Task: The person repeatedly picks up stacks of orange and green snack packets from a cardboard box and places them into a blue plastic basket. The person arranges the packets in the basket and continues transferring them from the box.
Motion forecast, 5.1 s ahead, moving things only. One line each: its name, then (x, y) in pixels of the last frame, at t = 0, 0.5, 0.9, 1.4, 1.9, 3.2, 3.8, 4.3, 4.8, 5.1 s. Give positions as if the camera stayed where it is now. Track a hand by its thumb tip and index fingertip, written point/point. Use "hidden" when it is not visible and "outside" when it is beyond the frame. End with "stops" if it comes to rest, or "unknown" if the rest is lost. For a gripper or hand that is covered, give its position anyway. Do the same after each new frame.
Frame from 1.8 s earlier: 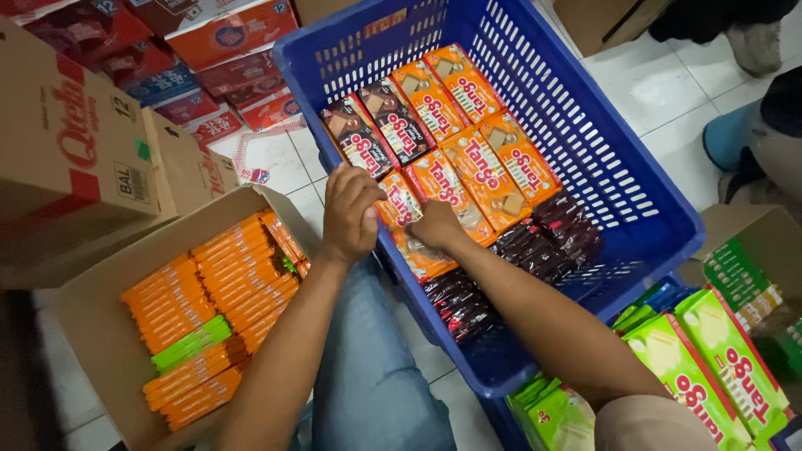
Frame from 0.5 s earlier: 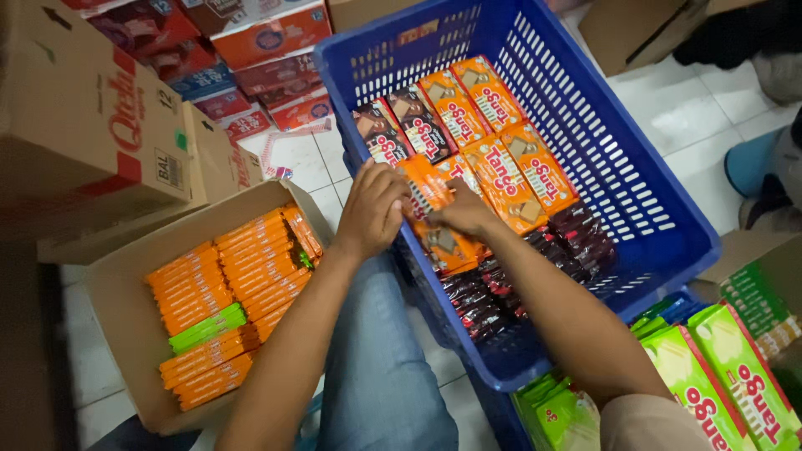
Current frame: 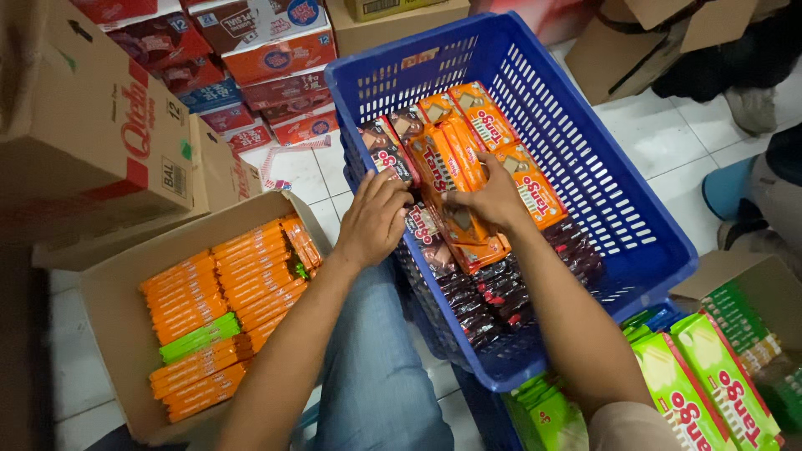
stack of orange Tango wafer packets: (461, 194) (471, 170) (327, 274) (188, 315) (203, 323) (204, 341) (204, 342) (205, 340) (207, 339) (213, 340)
left hand: (404, 212)/(410, 204) (377, 261)/(367, 211) (237, 370)/(198, 309) (146, 381)/(108, 335) (163, 348)/(166, 308) (197, 320)/(188, 326) (170, 328)/(172, 334) (162, 335)/(172, 328) (171, 328)/(173, 330) (183, 330)/(182, 330)
right hand: (450, 198)/(477, 158) (493, 153)/(481, 154) (318, 285)/(314, 263) (159, 311)/(184, 324) (200, 278)/(226, 267) (232, 357)/(242, 339) (214, 377)/(216, 368) (201, 351)/(201, 354) (205, 347)/(209, 352) (179, 344)/(182, 348)

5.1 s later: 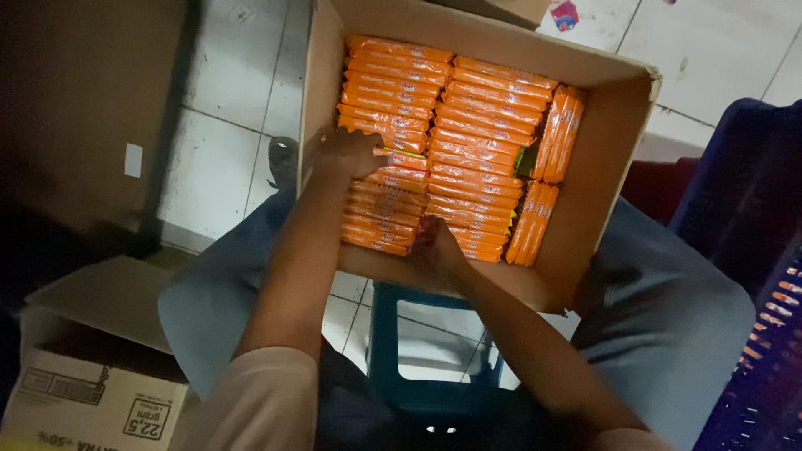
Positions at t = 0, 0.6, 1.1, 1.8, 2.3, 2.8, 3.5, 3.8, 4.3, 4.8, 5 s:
stack of orange Tango wafer packets: outside outside outside outside outside outside (530, 375) (464, 222) (396, 115) (392, 131) (391, 129)
left hand: (392, 160)/(380, 148) (378, 153)/(391, 135) outside outside outside outside (535, 408)/(538, 282) (458, 275)/(488, 192) (390, 146)/(424, 89) (405, 142)/(412, 112) (420, 129)/(397, 111)
right hand: (418, 217)/(420, 226) (456, 252)/(456, 238) outside outside outside outside (623, 375)/(633, 342) (504, 266)/(511, 197) (509, 176)/(522, 109) (504, 187)/(487, 122) (503, 189)/(487, 133)

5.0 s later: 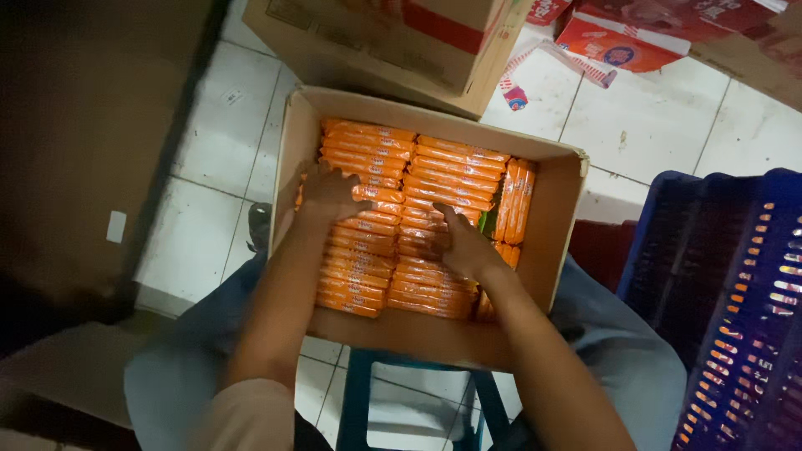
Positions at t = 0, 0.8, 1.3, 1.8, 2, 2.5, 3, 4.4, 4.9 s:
left hand: (378, 202)/(359, 186) (370, 205)/(356, 190) (367, 206)/(356, 190) (369, 206)/(356, 191) (370, 205)/(356, 188) (372, 206)/(350, 190) (372, 204)/(358, 187) (382, 200)/(383, 180) (704, 320)/(792, 294)
right hand: (451, 257)/(434, 207) (365, 319)/(367, 278) (363, 309)/(370, 281) (385, 301)/(381, 291) (405, 292)/(411, 259) (383, 289)/(389, 239) (390, 279)/(397, 237) (415, 246)/(418, 227) (722, 308)/(740, 260)

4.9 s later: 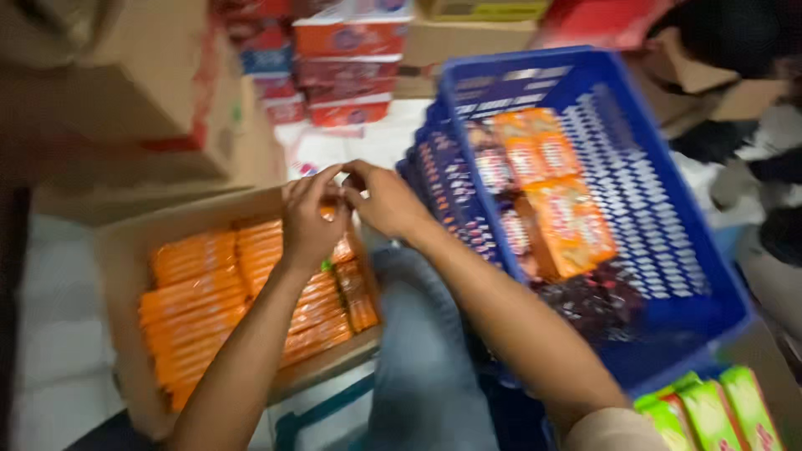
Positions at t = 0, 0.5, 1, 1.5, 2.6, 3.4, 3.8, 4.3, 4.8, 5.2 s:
stack of orange Tango wafer packets: (560, 229) (558, 231) (554, 228) (548, 229) (606, 186) (200, 239) (163, 254) (177, 263) (190, 271) (187, 269)
left hand: (346, 204)/(340, 167) (544, 224)/(545, 211) (548, 217)/(551, 209) (548, 218)/(547, 212) (572, 278)/(596, 212) (216, 282)/(168, 248) (162, 281)/(154, 237) (168, 282)/(173, 248) (180, 281)/(188, 257) (168, 277)/(181, 247)
right hand: (343, 193)/(337, 169) (550, 228)/(555, 205) (546, 241)/(569, 222) (540, 239)/(567, 214) (596, 194)/(595, 187) (214, 279)/(231, 248) (256, 252)/(257, 237) (247, 258)/(243, 242) (251, 263)/(243, 248) (250, 263)/(241, 250)

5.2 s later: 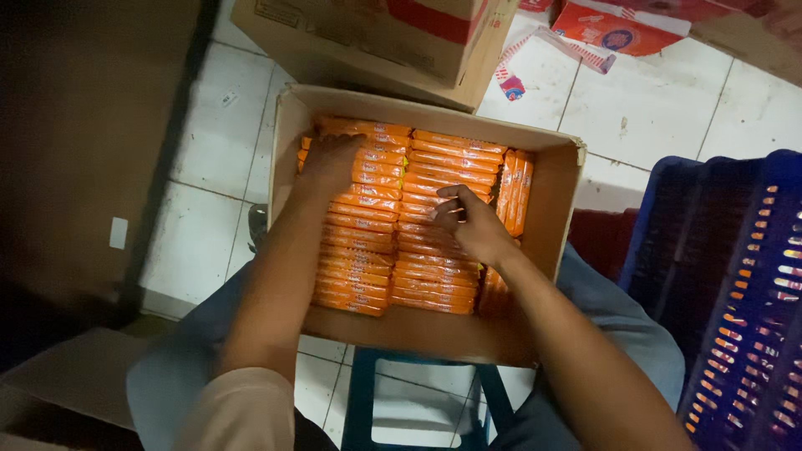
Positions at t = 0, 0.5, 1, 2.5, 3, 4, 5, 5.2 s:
left hand: (341, 171)/(365, 141) (272, 192)/(240, 157) (267, 196)/(261, 179) (274, 196)/(268, 184) (400, 264)/(378, 216) outside outside unknown
right hand: (442, 222)/(437, 196) (398, 262)/(398, 215) (320, 252)/(312, 199) (328, 308)/(310, 288) outside outside outside outside

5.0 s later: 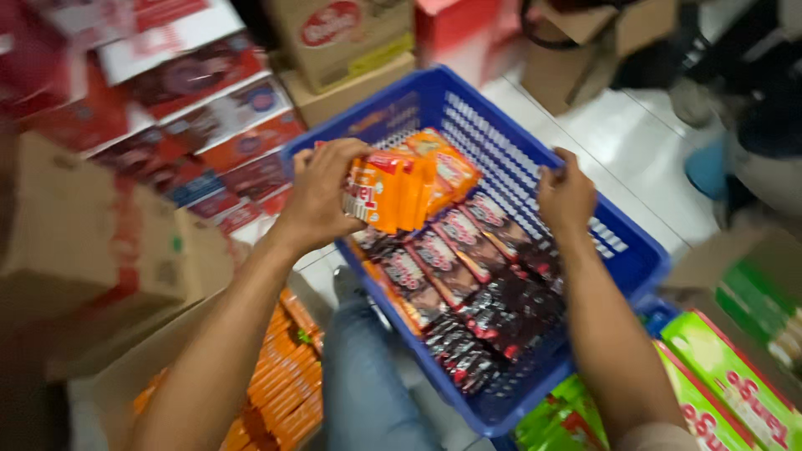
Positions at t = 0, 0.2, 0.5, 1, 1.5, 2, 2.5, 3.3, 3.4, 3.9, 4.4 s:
stack of orange Tango wafer packets: (380, 190) (197, 257) (76, 391) (97, 450) (112, 399) (114, 387) (134, 377) (168, 367) stops
left hand: (361, 224)/(371, 157) (225, 284)/(186, 219) (110, 410)/(88, 351) outside/(112, 416) outside/(37, 440) (99, 446)/(86, 432) (142, 445)/(134, 424) (140, 445)/(139, 421) (136, 448)/(140, 420) (155, 431)/(155, 403) (314, 270)/(312, 255)
right hand: (545, 171)/(554, 152) (523, 176)/(530, 157) (324, 274)/(317, 254) outside (161, 386)/(124, 368) (150, 382)/(121, 361) (158, 379)/(129, 364) (176, 372)/(198, 348) (174, 372)/(199, 350) (245, 349)/(255, 333) (356, 187)/(348, 170)

